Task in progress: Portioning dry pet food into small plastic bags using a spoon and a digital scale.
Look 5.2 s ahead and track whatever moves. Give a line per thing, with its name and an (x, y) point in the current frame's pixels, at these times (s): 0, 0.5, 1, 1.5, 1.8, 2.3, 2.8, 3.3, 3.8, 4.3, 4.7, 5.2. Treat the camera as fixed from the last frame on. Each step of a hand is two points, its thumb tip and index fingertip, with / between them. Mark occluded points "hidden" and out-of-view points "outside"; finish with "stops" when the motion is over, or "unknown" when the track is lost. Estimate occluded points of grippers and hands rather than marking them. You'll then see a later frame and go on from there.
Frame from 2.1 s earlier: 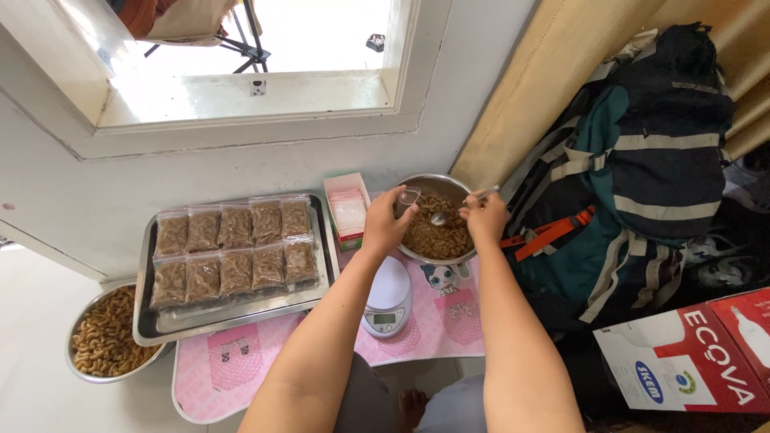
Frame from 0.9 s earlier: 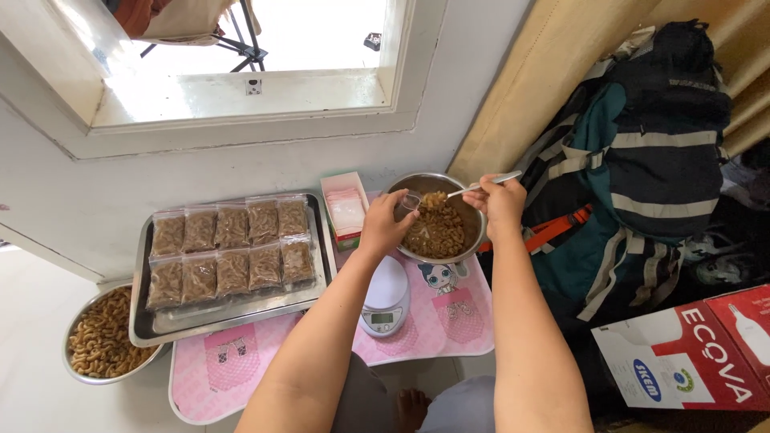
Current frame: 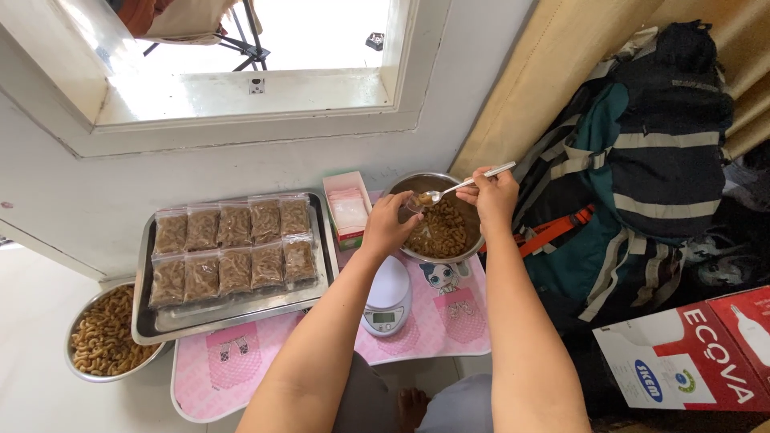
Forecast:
metal spoon with white handle: (466, 184) (465, 181) (475, 185) (446, 214) (444, 220) (461, 203) (463, 185) (464, 182) (465, 181) (465, 179) (468, 203) (448, 214)
right hand: (482, 173)/(483, 171) (483, 170)/(483, 169) (490, 175)/(489, 174) (442, 213)/(440, 214) (450, 213)/(449, 215) (473, 192)/(473, 193) (482, 173)/(483, 171) (482, 172)/(484, 170) (482, 171)/(483, 169) (483, 168)/(483, 166) (471, 192)/(469, 192) (446, 214)/(445, 212)

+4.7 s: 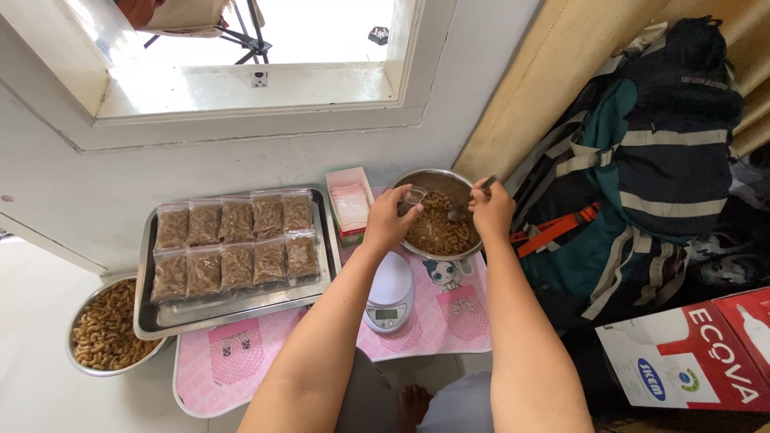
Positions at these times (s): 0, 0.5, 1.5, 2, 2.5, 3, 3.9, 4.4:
metal spoon with white handle: (472, 200) (452, 211) (469, 187) (465, 176) (476, 175) (450, 208) (465, 198) (465, 179)
right hand: (475, 189)/(473, 189) (449, 211)/(449, 209) (487, 175)/(488, 174) (481, 164)/(483, 161) (494, 165)/(494, 163) (452, 203)/(452, 202) (478, 186)/(478, 186) (482, 168)/(482, 167)

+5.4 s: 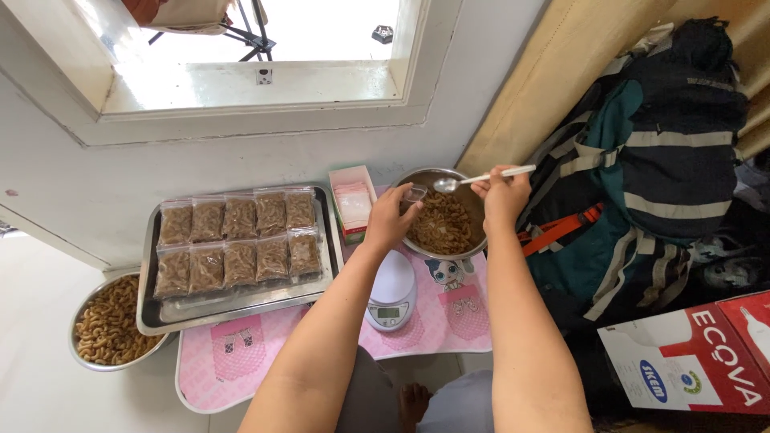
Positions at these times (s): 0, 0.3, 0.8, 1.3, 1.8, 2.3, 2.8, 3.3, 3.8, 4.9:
metal spoon with white handle: (481, 178) (458, 206) (444, 216) (461, 201) (470, 180) (468, 179) (465, 176) (476, 174) (453, 211) (468, 175)
right hand: (499, 170)/(500, 167) (466, 195)/(465, 195) (448, 207)/(449, 208) (473, 188)/(474, 189) (485, 170)/(485, 167) (484, 169)/(484, 167) (481, 165)/(481, 163) (493, 165)/(493, 162) (459, 200)/(458, 198) (485, 164)/(485, 162)

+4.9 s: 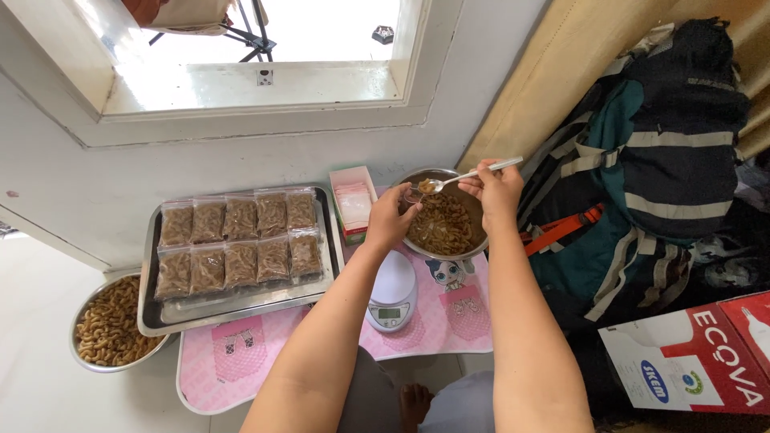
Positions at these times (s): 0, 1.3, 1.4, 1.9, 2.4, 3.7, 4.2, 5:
metal spoon with white handle: (469, 174) (457, 188) (451, 197) (449, 227) (438, 235) (449, 238) (447, 239) (449, 209)
small clear plastic zip bag: (410, 197) (412, 216) (408, 223) (387, 268) (407, 268) (392, 270) (411, 265) (396, 235)
left hand: (420, 207)/(409, 186) (418, 224)/(415, 199) (414, 231)/(414, 207) (396, 268)/(395, 254) (409, 279)/(403, 259) (378, 258)/(378, 238) (408, 278)/(401, 250) (405, 242)/(401, 228)
right hand: (486, 164)/(487, 162) (468, 175)/(468, 173) (459, 184)/(459, 182) (458, 214)/(456, 213) (430, 238)/(428, 232) (450, 233)/(447, 230) (449, 232)/(447, 228) (462, 201)/(460, 200)

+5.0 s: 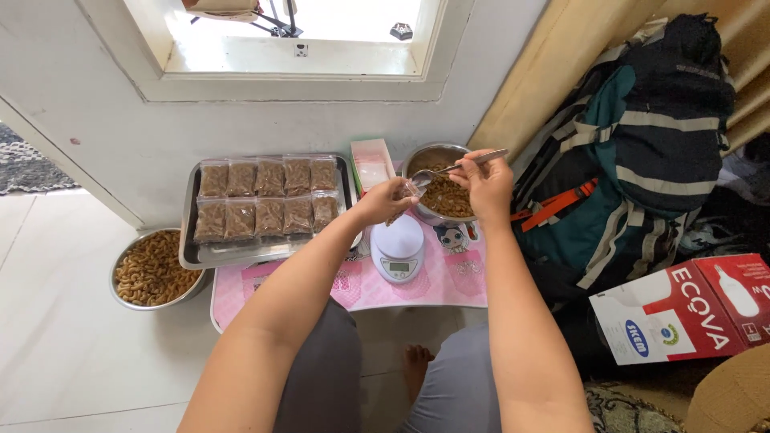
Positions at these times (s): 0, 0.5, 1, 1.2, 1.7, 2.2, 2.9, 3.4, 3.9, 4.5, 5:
metal spoon with white handle: (457, 166) (450, 168) (454, 174) (455, 175) (479, 176) (486, 173) (494, 176) (511, 181) stops
small clear plastic zip bag: (407, 195) (408, 185) (408, 185) (408, 184) (406, 185) (409, 207) (409, 233) (396, 228) stops
left hand: (415, 201)/(411, 191) (415, 192)/(411, 186) (417, 196)/(411, 183) (417, 195)/(411, 181) (414, 192)/(411, 179) (415, 221)/(409, 200) (412, 245)/(414, 216) (375, 198)/(374, 179) stops
right hand: (469, 158)/(468, 158) (463, 157)/(461, 156) (469, 165)/(472, 162) (471, 165)/(474, 163) (496, 170)/(500, 169) (495, 167)/(494, 165) (505, 170)/(504, 168) (523, 175)/(521, 171) stops

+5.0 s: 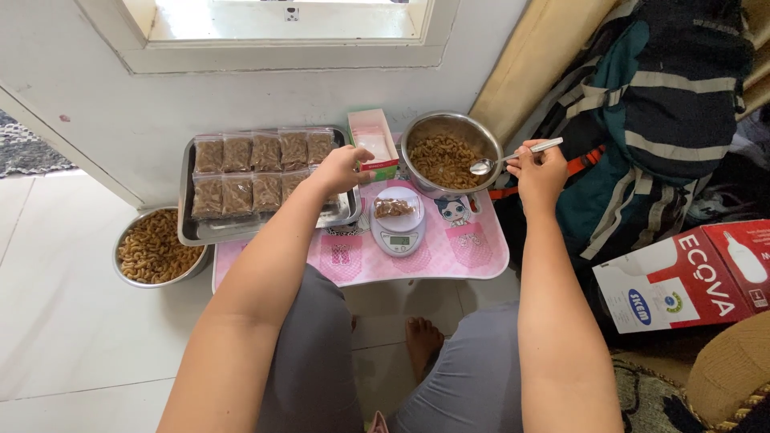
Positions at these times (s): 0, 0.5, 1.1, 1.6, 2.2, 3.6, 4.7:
metal spoon with white handle: (515, 156) (515, 155) (515, 156) (510, 157) (482, 152) (465, 148) (506, 153)
small clear plastic zip bag: (395, 207) (395, 207) (395, 207) (409, 211) (406, 192) (408, 162) (407, 207)
left hand: (371, 177)/(371, 160) (382, 185)/(383, 168) (398, 201)/(397, 182) (413, 225)/(409, 195) (419, 203)/(408, 193) (416, 176)/(406, 157) (412, 221)/(408, 196)
right hand: (526, 148)/(524, 146) (525, 149)/(523, 145) (526, 149)/(523, 146) (521, 149)/(520, 146) (495, 142)/(496, 139) (480, 140)/(484, 138) (517, 146)/(516, 143)

